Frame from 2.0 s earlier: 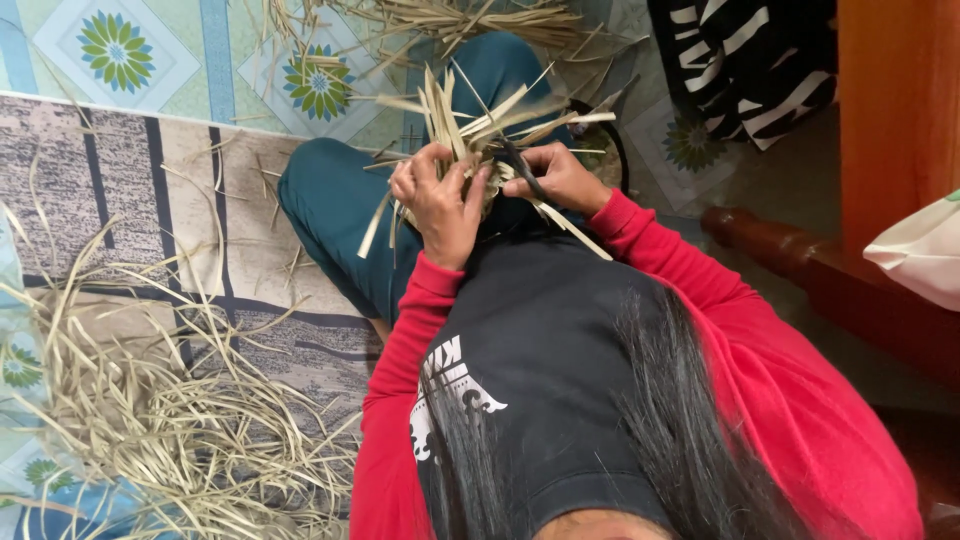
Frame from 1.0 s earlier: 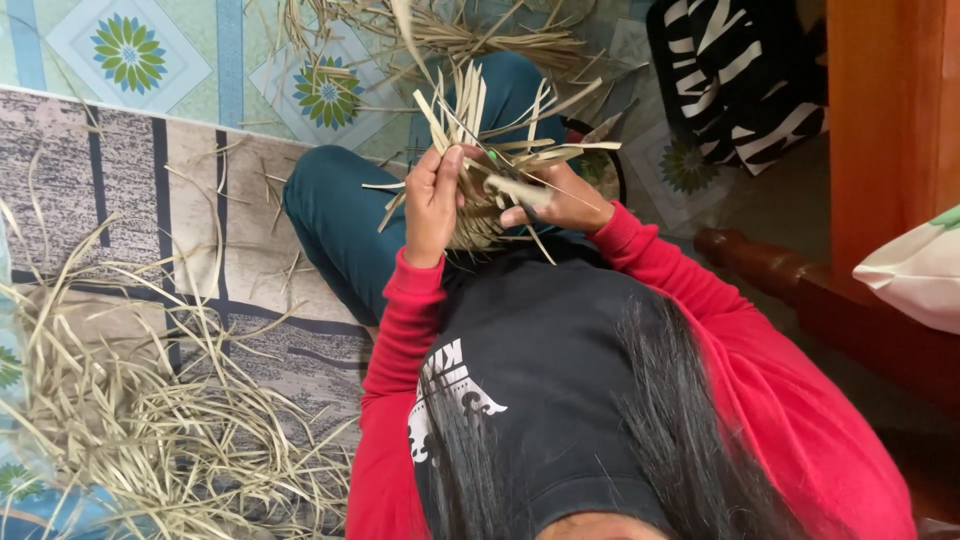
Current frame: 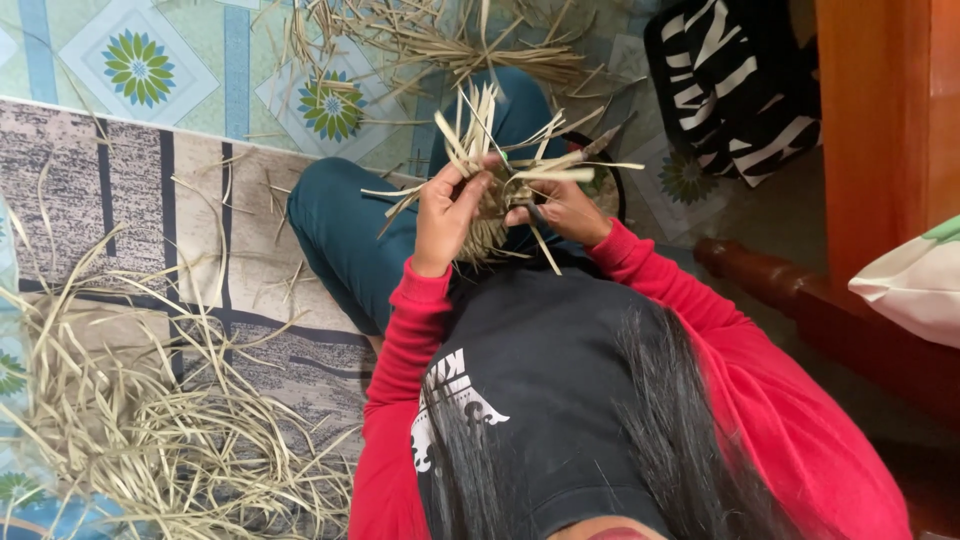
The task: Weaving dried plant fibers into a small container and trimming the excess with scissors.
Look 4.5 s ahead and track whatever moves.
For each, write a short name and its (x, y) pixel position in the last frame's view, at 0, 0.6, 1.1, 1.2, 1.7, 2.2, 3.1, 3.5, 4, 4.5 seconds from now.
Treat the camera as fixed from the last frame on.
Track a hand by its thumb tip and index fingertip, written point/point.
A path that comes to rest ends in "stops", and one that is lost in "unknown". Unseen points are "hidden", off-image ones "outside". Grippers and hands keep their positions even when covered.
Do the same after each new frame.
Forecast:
black-handled scissors: (509, 168) (510, 174) (512, 171) (511, 172) (508, 173) (512, 162) (507, 182) (506, 176) (527, 161) (511, 171)
left hand: (489, 177)/(496, 160) (472, 163)/(481, 169) (476, 167)/(483, 167) (477, 166)/(485, 168) (485, 169)/(488, 169) (466, 164)/(461, 153) (470, 163)/(485, 176) (471, 161)/(489, 167) (476, 195)/(471, 177) (468, 168)/(473, 164)
right hand: (505, 222)/(522, 219) (501, 229)/(532, 212) (507, 226)/(527, 213) (504, 228)/(523, 213) (505, 227)/(525, 217) (510, 215)/(531, 204) (508, 233)/(526, 222) (507, 230)/(519, 219) (523, 200)/(542, 204) (510, 217)/(532, 213)

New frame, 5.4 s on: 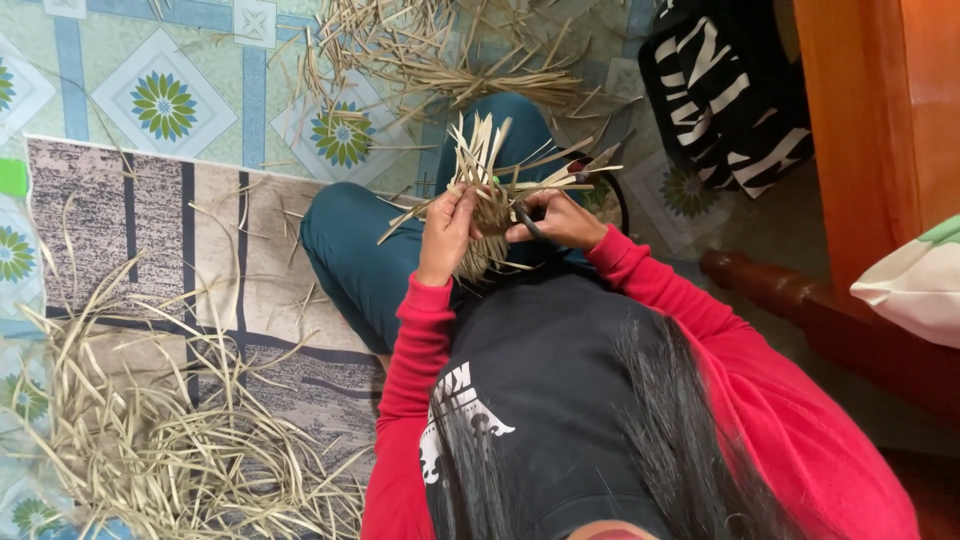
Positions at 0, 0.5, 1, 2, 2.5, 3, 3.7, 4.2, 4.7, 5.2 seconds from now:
black-handled scissors: (504, 192) (505, 195) (504, 196) (504, 197) (501, 200) (502, 199) (509, 170) (506, 173) (519, 172) (531, 165)
left hand: (473, 193)/(487, 190) (474, 196)/(483, 188) (475, 196)/(482, 187) (466, 185)/(480, 190) (459, 184)/(474, 185) (473, 193)/(482, 202) (460, 192)/(422, 164) (496, 207)/(481, 186) (472, 203)/(474, 215) (493, 204)/(492, 209)
right hand: (508, 239)/(527, 233) (510, 236)/(527, 230) (508, 237)/(525, 232) (509, 240)/(535, 236) (505, 240)/(534, 233) (506, 238)/(532, 236) (502, 210)/(521, 218) (504, 211)/(520, 220) (520, 240)/(534, 232) (505, 219)/(522, 211)

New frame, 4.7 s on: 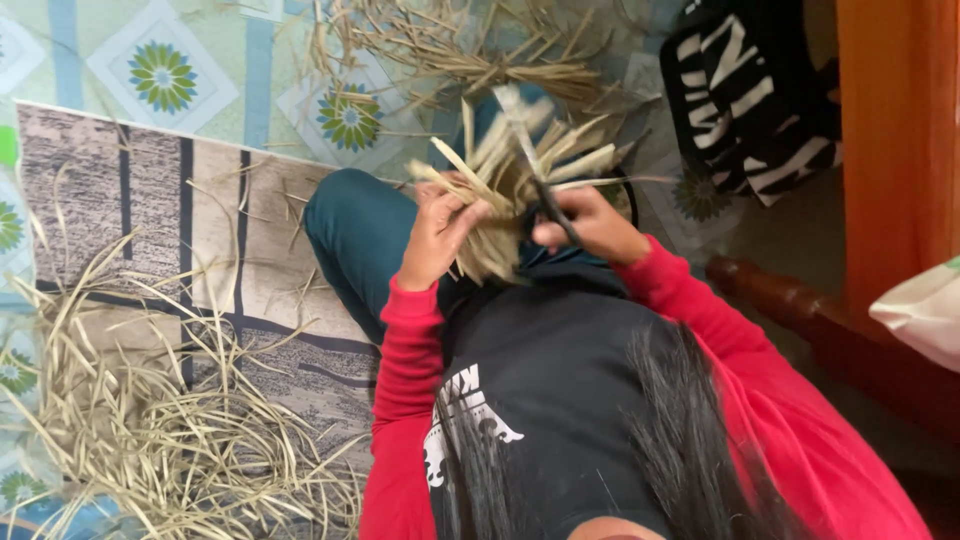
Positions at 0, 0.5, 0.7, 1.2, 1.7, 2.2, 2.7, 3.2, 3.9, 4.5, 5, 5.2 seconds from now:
small woven fiber basket: (492, 213) (503, 224) (500, 230) (502, 227) stops
black-handled scissors: (535, 172) (548, 166) (525, 174) (523, 206) (520, 197) (520, 193) (526, 199) (526, 198) (526, 197) (520, 201) (518, 199) (520, 191)
left hand: (487, 202)/(488, 214) (507, 204)/(505, 208) (495, 198)/(492, 201) (498, 195)/(488, 189) (493, 189)/(493, 186) (498, 189)/(500, 180) (504, 185)/(488, 190) (502, 185)/(495, 192) (493, 179)/(488, 184) (497, 185)/(489, 183) (503, 184)/(493, 188) (507, 186)/(496, 186)
right hand: (533, 242)/(547, 234) (519, 220)/(536, 212) (528, 223)/(557, 212) (521, 257)/(560, 230) (528, 251)/(565, 227) (531, 247)/(567, 233) (541, 255)/(572, 241) (534, 254)/(567, 239) (535, 254)/(568, 233) (529, 255)/(564, 236) (528, 255)/(553, 241) (530, 250)/(556, 243)

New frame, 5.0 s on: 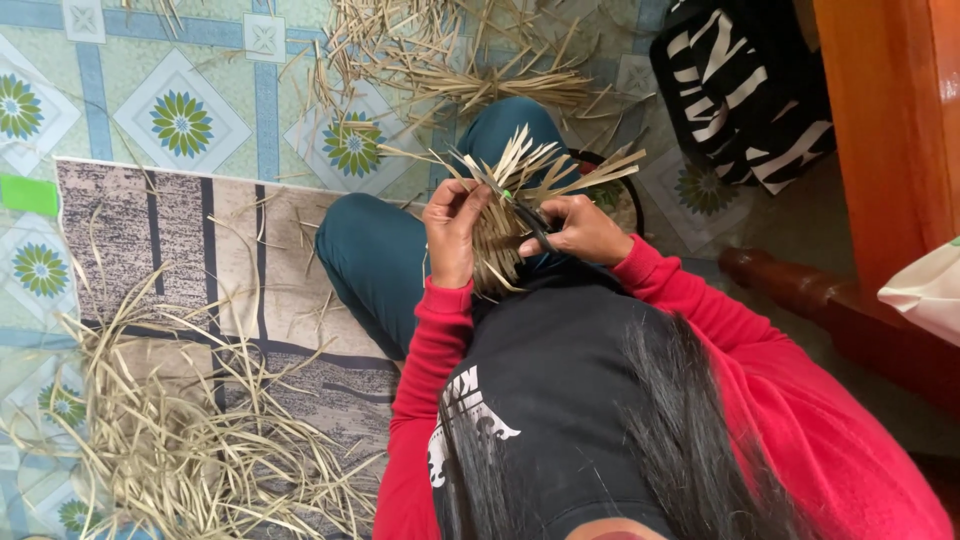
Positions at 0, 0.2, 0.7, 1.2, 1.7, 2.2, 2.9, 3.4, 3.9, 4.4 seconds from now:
black-handled scissors: (511, 201) (512, 193) (539, 222) (519, 201) (516, 200) (515, 196) (521, 207) (516, 200) (515, 195) (560, 177)
left hand: (491, 187)/(481, 191) (494, 188)/(484, 189) (486, 186)/(476, 179) (495, 190)/(482, 186) (494, 189)/(482, 190) (498, 190)/(485, 188) (489, 189)/(476, 188) (500, 191)/(481, 189) (503, 194)/(486, 191) (482, 206)/(446, 175)
right hand: (524, 255)/(549, 240) (526, 250)/(552, 241) (536, 302)/(566, 260) (521, 260)/(554, 246) (516, 256)/(545, 244) (518, 252)/(544, 243) (525, 264)/(553, 247) (520, 256)/(549, 244) (520, 253)/(551, 245) (580, 258)/(570, 253)

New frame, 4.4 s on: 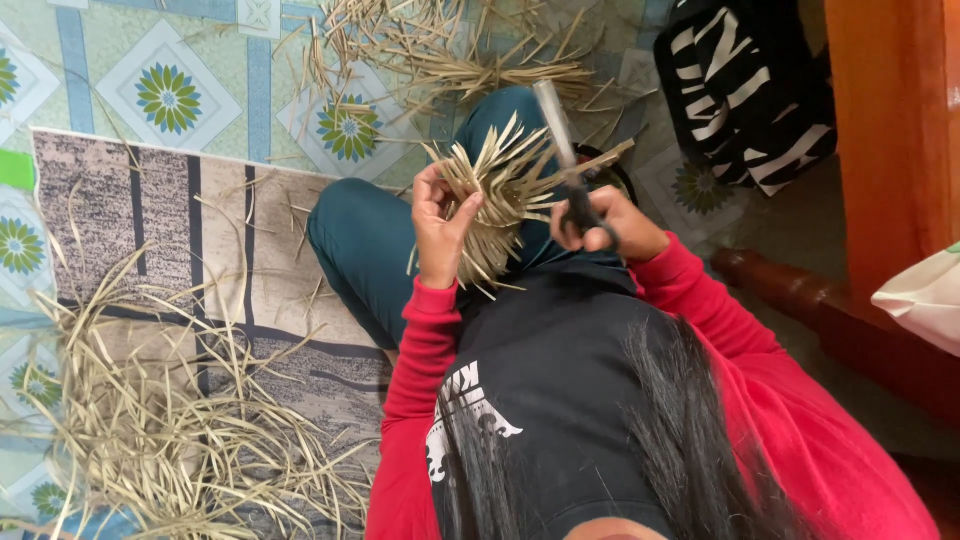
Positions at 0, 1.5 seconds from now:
black-handled scissors: (570, 168) (529, 149)
left hand: (486, 196)/(450, 163) (500, 218)/(483, 220)
right hand: (588, 252)/(575, 247) (527, 212)/(526, 219)

